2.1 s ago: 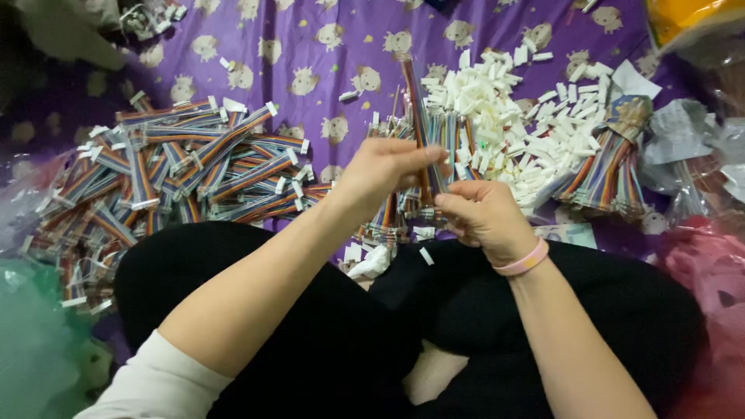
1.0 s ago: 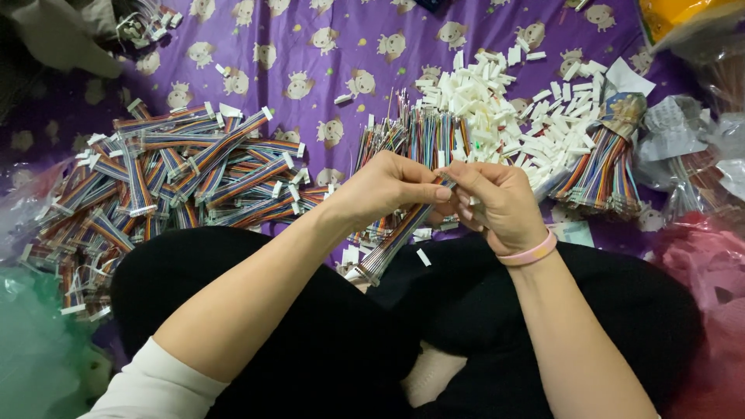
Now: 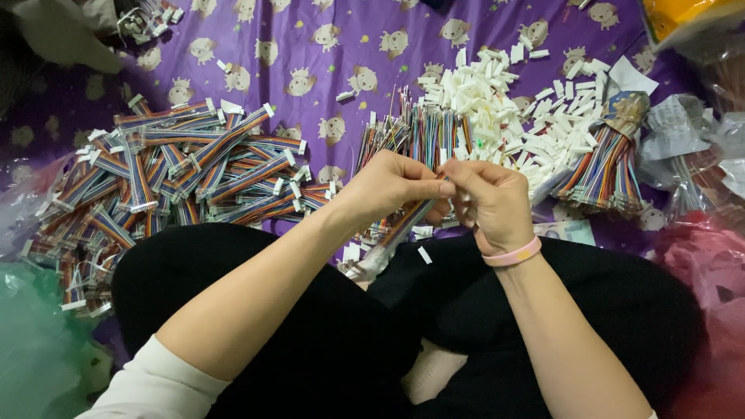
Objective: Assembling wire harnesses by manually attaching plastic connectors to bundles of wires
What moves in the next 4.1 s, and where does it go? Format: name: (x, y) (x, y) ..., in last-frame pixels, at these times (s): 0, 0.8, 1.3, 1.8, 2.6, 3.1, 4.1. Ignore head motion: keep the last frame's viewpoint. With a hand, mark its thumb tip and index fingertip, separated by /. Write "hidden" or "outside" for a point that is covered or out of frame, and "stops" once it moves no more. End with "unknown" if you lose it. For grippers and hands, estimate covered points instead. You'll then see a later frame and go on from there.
rainbow ribbon cable: (404, 222) (392, 209) (379, 222) (369, 216) (363, 220) stops
white plastic connector: hidden hidden (449, 214) (441, 205) (434, 211) (433, 212) (428, 207)
left hand: (452, 191)/(450, 198) (442, 193)/(444, 196) (435, 225)/(434, 226) (422, 218)/(421, 221) (416, 223)/(414, 224) (417, 224)/(413, 224) (412, 217)/(409, 218)
right hand: (451, 159)/(449, 170) (443, 182)/(434, 178) (445, 216)/(435, 201) (445, 209)/(435, 197) (437, 214)/(431, 203) (436, 217)/(430, 206) (431, 210)/(430, 200)

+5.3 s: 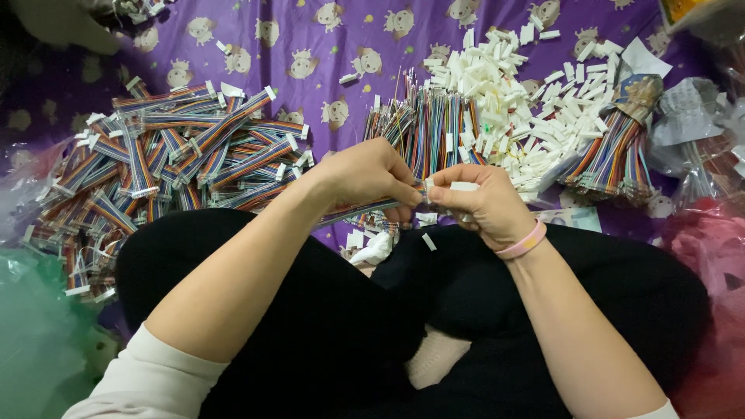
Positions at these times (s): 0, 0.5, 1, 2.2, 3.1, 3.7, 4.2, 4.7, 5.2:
rainbow ribbon cable: (364, 207) (366, 197) (373, 181) (216, 123) stops
rainbow ribbon cable: hidden hidden hidden hidden (440, 121) (463, 101) (444, 124) (411, 159) (421, 213)
white plastic connector: (428, 191) (430, 184) (437, 175) (246, 73) stops
handful of white plastic connectors: (466, 199) (464, 192) (468, 190) (477, 197) (481, 212) (481, 209) (474, 212) (477, 214) (490, 197)
left hand: (418, 199)/(416, 200) (416, 190)/(416, 204) (417, 181)/(415, 187) (431, 179)/(412, 179) (442, 149)/(431, 161) (464, 160)/(472, 170) (461, 146)/(448, 173) (426, 104)/(428, 118) (460, 178)/(457, 183)
right hand: (428, 195)/(432, 187) (428, 185)/(432, 177) (433, 175)/(436, 168) (447, 166)/(447, 170) (448, 172)/(446, 189) (449, 173)/(458, 188) (436, 191)/(446, 201) (427, 203)/(429, 216) (466, 151)/(457, 161)

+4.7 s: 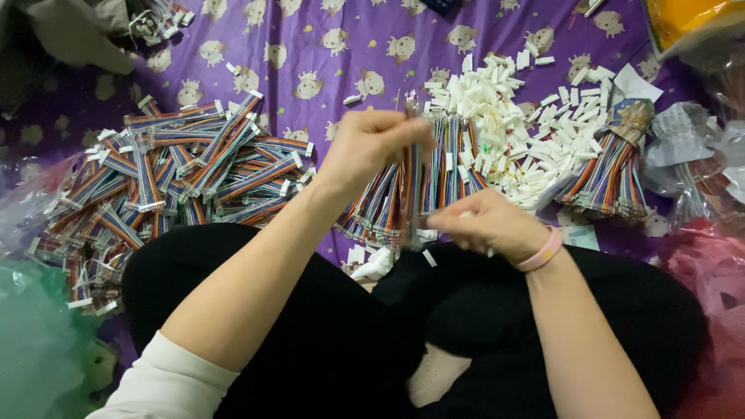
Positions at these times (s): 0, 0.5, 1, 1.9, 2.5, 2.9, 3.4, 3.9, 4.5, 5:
rainbow ribbon cable: (413, 177) (423, 228) (418, 226) (422, 229) (422, 230) (424, 234) (420, 224) (408, 209) (407, 209) (395, 211)
handful of white plastic connectors: (477, 230) (490, 214) (488, 212) (486, 214) (483, 216) (485, 216) (483, 211) (476, 202) (474, 209) (480, 222)
left hand: (428, 125)/(430, 138) (461, 195)/(458, 200) (451, 196)/(445, 200) (459, 199)/(449, 204) (455, 199)/(448, 206) (457, 203)/(447, 209) (466, 189)/(465, 203) (455, 184)/(456, 192) (455, 187)/(459, 194) (448, 198)/(448, 205)
right hand: (429, 219)/(430, 231) (466, 169)/(458, 178) (465, 170)/(457, 173) (465, 170)/(460, 180) (463, 168)/(458, 183) (463, 164)/(458, 186) (465, 162)/(461, 168) (478, 175)/(442, 159) (460, 177)/(448, 168) (456, 195)/(442, 183)

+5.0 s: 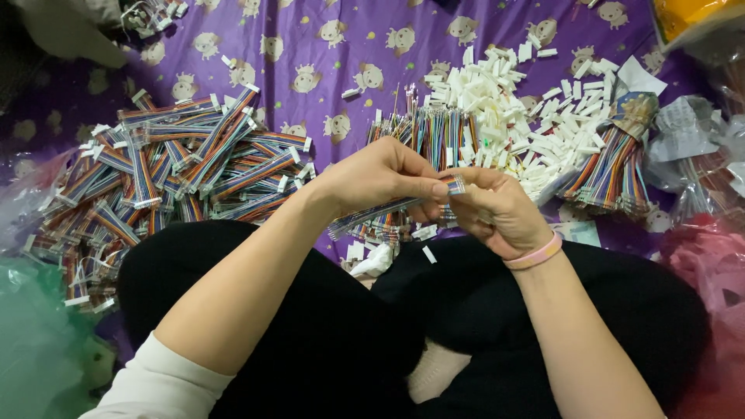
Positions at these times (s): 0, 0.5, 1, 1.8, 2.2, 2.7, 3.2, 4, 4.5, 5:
rainbow ribbon cable: (393, 207) (377, 212) (376, 212) (370, 214) (369, 215) (370, 214) (388, 209) (399, 213) (396, 210) (378, 213)
handful of white plastic connectors: (480, 218) (482, 212) (478, 209) (476, 207) (478, 203) (484, 218) (471, 212) (470, 203) (481, 202) (493, 220)
left hand: (447, 194)/(448, 200) (425, 214)/(421, 222) (423, 214)/(419, 220) (419, 215)/(417, 219) (420, 216)/(416, 223) (422, 211)/(421, 217) (437, 188)/(436, 192) (455, 187)/(453, 195) (449, 197)/(449, 200) (434, 211)/(431, 216)
right hand: (455, 191)/(441, 178) (453, 205)/(442, 195) (447, 203)/(438, 194) (444, 204)/(438, 192) (444, 206)/(436, 195) (448, 194)/(434, 179) (449, 174)/(442, 172) (454, 159)/(448, 175) (457, 185)/(444, 162) (455, 195)/(441, 186)

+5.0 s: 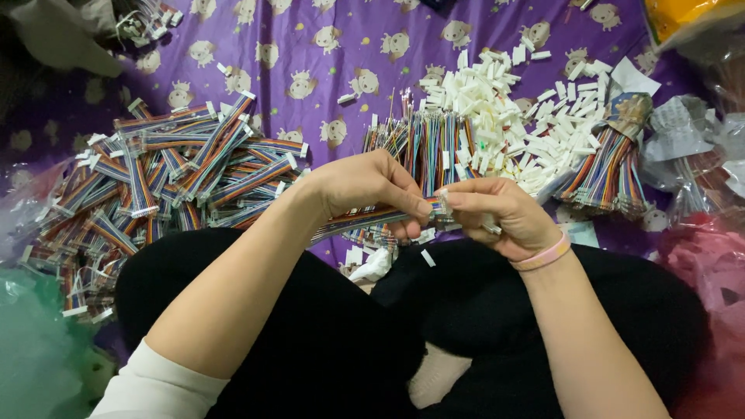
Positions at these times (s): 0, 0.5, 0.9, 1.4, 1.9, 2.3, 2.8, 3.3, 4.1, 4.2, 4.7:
rainbow ribbon cable: (375, 219) (370, 217) (370, 219) (368, 219) (367, 221) (366, 219) (366, 216) (370, 209) (374, 203) (373, 204) (376, 197)
white plastic connector: (443, 200) (441, 203) (439, 204) (438, 209) (433, 207) (434, 206) (430, 206) (429, 193) (437, 191) stops
handful of white plastic connectors: (490, 223) (489, 225) (487, 225) (488, 230) (481, 228) (482, 230) (475, 223) (471, 220) (477, 219) (473, 216) (475, 222)
left hand: (431, 216)/(429, 220) (427, 215)/(424, 220) (423, 219)/(420, 222) (422, 220)/(418, 223) (419, 220)/(417, 224) (419, 217)/(416, 220) (417, 214)/(415, 218) (420, 201)/(421, 208) (415, 194)/(418, 204) (416, 191)/(421, 199) (424, 191)/(425, 207)
right hand: (452, 199)/(438, 190) (451, 204)/(438, 194) (444, 204)/(434, 193) (442, 208)/(432, 197) (437, 205)/(430, 195) (437, 204)/(430, 195) (429, 205)/(427, 195) (429, 194)/(429, 189) (437, 187)/(436, 183) stops

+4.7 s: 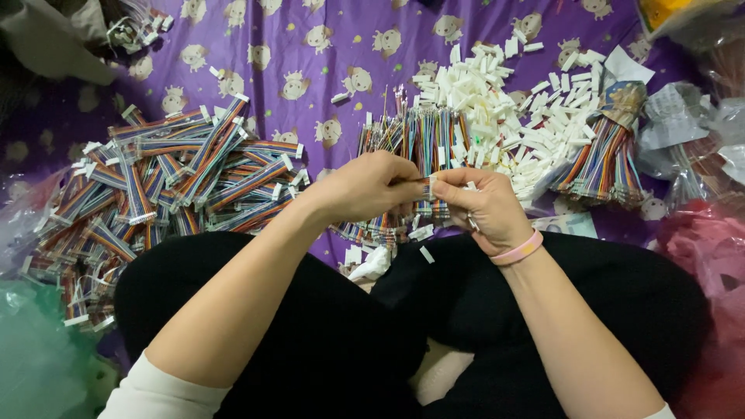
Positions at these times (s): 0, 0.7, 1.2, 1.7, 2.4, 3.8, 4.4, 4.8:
rainbow ribbon cable: (370, 196) (340, 168) (207, 140) stops
rainbow ribbon cable: hidden hidden (408, 171) (431, 160) (427, 138) (411, 230) (409, 232) (406, 208)
white plastic connector: (432, 186) (401, 167) (278, 132) stops
handful of white plastic connectors: (473, 216) (474, 214) (467, 215) (460, 217) hidden (474, 203) stops
left hand: (419, 188)/(421, 203) (384, 175)/(387, 179) (403, 217)/(389, 215) (421, 193)/(418, 204) (453, 162)/(439, 188) (441, 192)/(437, 197) (454, 195)/(453, 201) (455, 178)/(455, 182)
right hand: (432, 185)/(431, 183) (440, 172)/(434, 171) (445, 171)/(443, 185) (425, 186)/(427, 208) (430, 205)/(432, 206) (446, 162)/(442, 175) (443, 161)/(437, 173) (458, 151)/(456, 166)

